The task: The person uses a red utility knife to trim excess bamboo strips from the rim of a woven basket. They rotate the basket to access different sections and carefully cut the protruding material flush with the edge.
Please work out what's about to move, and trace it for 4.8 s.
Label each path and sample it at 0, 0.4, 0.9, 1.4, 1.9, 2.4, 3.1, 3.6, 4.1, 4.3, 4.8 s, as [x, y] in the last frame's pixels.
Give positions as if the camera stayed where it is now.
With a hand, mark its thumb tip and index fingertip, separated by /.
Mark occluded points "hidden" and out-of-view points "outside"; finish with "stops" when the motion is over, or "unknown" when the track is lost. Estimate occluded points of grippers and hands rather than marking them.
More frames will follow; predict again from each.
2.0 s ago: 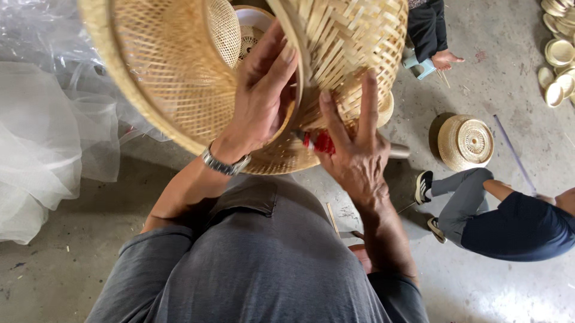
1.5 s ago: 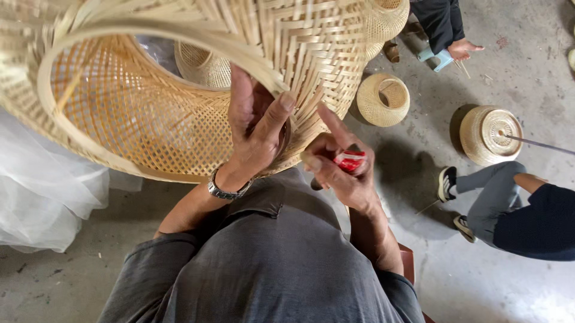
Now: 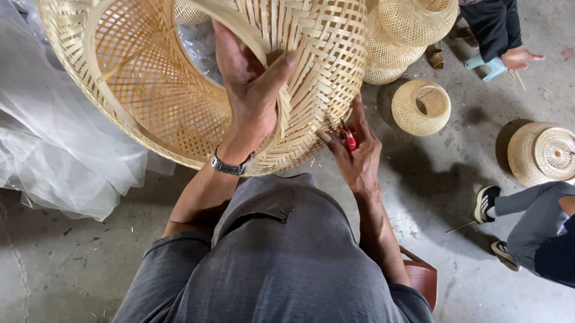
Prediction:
large woven bamboo basket: [207, 63] [212, 61] [206, 54] [207, 58] [192, 63] [164, 78] [159, 74] [156, 75] [152, 83] [151, 84] [146, 89]
red knife with wooden handle: [350, 142] [347, 141] [349, 127] [354, 119] [343, 120] [318, 122] [336, 122] [315, 126] [313, 121] [312, 120] [304, 116]
left hand: [283, 59]/[226, 9] [285, 58]/[228, 14] [294, 52]/[233, 1] [276, 55]/[222, 18] [276, 67]/[219, 38] [263, 77]/[189, 44] [238, 71]/[161, 42] [248, 79]/[169, 46] [257, 89]/[178, 68] [254, 89]/[176, 68] [254, 86]/[171, 69]
right hand: [322, 136]/[358, 94] [322, 134]/[360, 95] [297, 132]/[319, 78] [347, 116]/[350, 91] [328, 128]/[340, 96] [309, 123]/[312, 100] [322, 124]/[325, 109] [303, 129]/[311, 110] [305, 126]/[307, 102] [304, 126]/[306, 101] [297, 118]/[304, 90]

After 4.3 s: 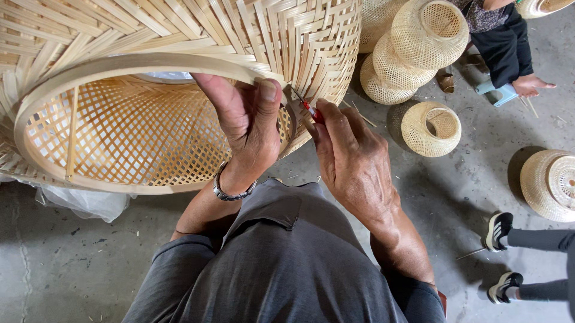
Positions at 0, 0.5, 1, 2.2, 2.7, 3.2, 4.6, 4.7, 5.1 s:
large woven bamboo basket: [171, 76] [165, 81] [172, 68] [132, 39] [85, 26] [87, 4] [92, 11] [89, 13] [83, 17]
red knife with wooden handle: [325, 122] [317, 118] [323, 106] [304, 71] [257, 72] [248, 73] [246, 117] [247, 117] [258, 109]
left hand: [269, 88]/[195, 63] [270, 86]/[191, 64] [275, 69]/[200, 51] [243, 49]/[174, 29] [184, 45]/[113, 12] [174, 42]/[114, 0] [187, 44]/outside [184, 44]/outside [189, 42]/outside
right hand: [317, 127]/[321, 103] [310, 119]/[319, 92] [312, 99]/[316, 76] [290, 66]/[285, 51] [245, 65]/[245, 60] [240, 70]/[241, 75] [234, 65]/[226, 89] [232, 67]/[227, 89] [241, 66]/[247, 86]

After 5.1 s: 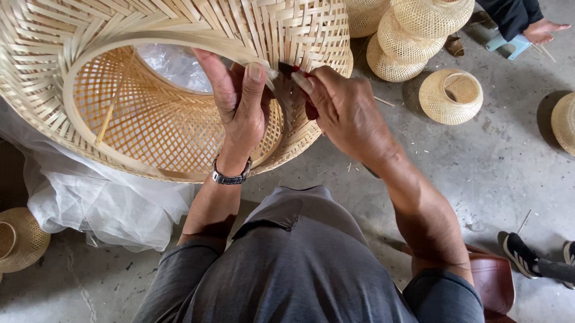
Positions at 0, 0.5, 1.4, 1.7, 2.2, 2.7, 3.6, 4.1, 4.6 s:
large woven bamboo basket: [175, 72] [197, 70] [248, 50] [262, 42] [251, 51] [235, 66] [198, 75] [183, 79] [202, 86]
red knife with wooden handle: [325, 117] [329, 134] [355, 154] [346, 157] [377, 154] [361, 142] [356, 148] [346, 127] [337, 148]
left hand: [257, 72]/[198, 44] [257, 56]/[200, 18] [338, 60]/[326, 40] [301, 13]/[314, 0] [301, 1]/outside [287, 15]/[293, 11] [278, 73]/[250, 31] [261, 80]/[237, 27] [276, 107]/[251, 63]
right hand: [308, 82]/[309, 98] [329, 109]/[324, 117] [356, 136]/[358, 124] [350, 135]/[349, 122] [380, 130]/[379, 120] [342, 125]/[364, 95] [361, 115]/[365, 96] [313, 132]/[351, 79] [309, 147]/[344, 100]

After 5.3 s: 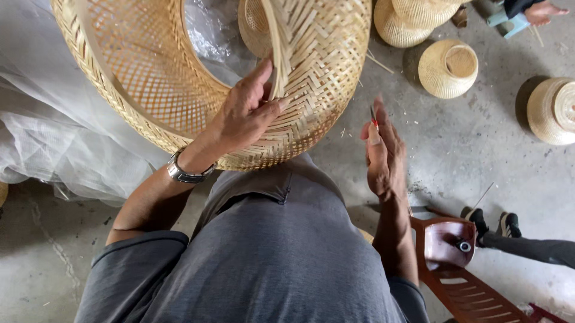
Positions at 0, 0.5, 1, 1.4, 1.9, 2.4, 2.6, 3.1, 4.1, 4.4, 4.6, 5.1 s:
large woven bamboo basket: [211, 58] [212, 56] [215, 56] [215, 57] [215, 56] [214, 62] [211, 64] [204, 64] [191, 63] [191, 60] stops
red knife with wooden handle: [376, 139] [362, 149] [355, 147] [352, 148] [347, 148] [347, 147] [345, 147] [331, 141] [329, 142] [329, 139] [329, 141] [335, 135]
left hand: [286, 97]/[281, 39] [300, 104]/[310, 67] [302, 107]/[311, 68] [301, 107]/[312, 65] [301, 109]/[308, 58] [297, 108]/[307, 63] [298, 107]/[308, 67] [291, 104]/[300, 61] [288, 106]/[300, 72] [289, 106]/[296, 65] [283, 107]/[296, 65] [284, 104]/[293, 63]
right hand: [369, 129]/[377, 99] [331, 135]/[350, 109] [319, 136]/[341, 104] [319, 136]/[341, 105] [315, 133]/[335, 107] [319, 133]/[326, 107] [313, 133]/[326, 105] [312, 135]/[317, 101] [308, 133]/[313, 114] [311, 130]/[314, 112] [310, 132]/[314, 111] [312, 125]/[318, 101]

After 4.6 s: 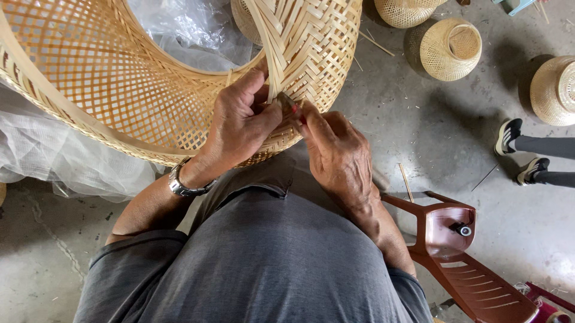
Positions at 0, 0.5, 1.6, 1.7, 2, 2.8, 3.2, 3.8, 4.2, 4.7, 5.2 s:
large woven bamboo basket: [175, 54] [176, 53] [174, 56] [171, 54] [175, 51] [188, 46] [198, 48] [203, 52] [195, 52] [215, 45] [206, 48]
red knife with wooden handle: [325, 136] [331, 131] [326, 132] [321, 131] [331, 132] [348, 123] [353, 110] [353, 107] [345, 102] [359, 112] [356, 114]
left hand: [276, 102]/[289, 58] [277, 99]/[285, 56] [272, 96]/[279, 56] [273, 97]/[277, 52] [273, 96]/[280, 50] [272, 110]/[289, 56] [281, 110]/[294, 60] [284, 110]/[300, 71] [278, 105]/[290, 68] [274, 67]/[275, 44] [275, 50]/[273, 55]
right hand: [305, 127]/[309, 106] [307, 120]/[313, 95] [297, 120]/[300, 96] [294, 120]/[300, 96] [303, 122]/[313, 95] [306, 119]/[306, 83] [308, 103]/[313, 84] [308, 108]/[310, 83] [304, 102]/[305, 82] [332, 93]/[363, 48] [331, 99]/[355, 52]

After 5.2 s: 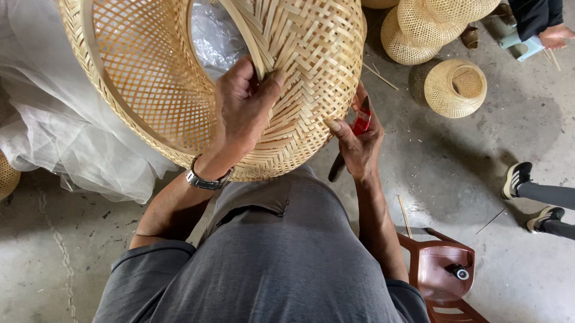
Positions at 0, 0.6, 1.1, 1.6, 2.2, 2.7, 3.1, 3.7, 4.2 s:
large woven bamboo basket: [216, 67] [200, 41] [218, 45] [205, 54] [219, 50] [215, 48] [209, 52] [206, 50] [217, 41]
red knife with wooden handle: [353, 136] [342, 134] [347, 127] [364, 158] [344, 127] [343, 127] [342, 123] [336, 131] [336, 131]
left hand: [279, 73]/[277, 77] [303, 89]/[307, 58] [286, 60]/[288, 51] [277, 63]/[278, 56] [301, 91]/[299, 74] [300, 91]/[296, 73] [303, 92]/[298, 72] [301, 85]/[298, 73] [286, 70]/[282, 66]
right hand: [329, 121]/[356, 79] [330, 122]/[347, 86] [337, 109]/[352, 79] [372, 117]/[371, 102] [339, 127]/[345, 104] [336, 125]/[343, 101] [337, 118]/[344, 95] [338, 102]/[322, 113] [339, 115]/[329, 121]

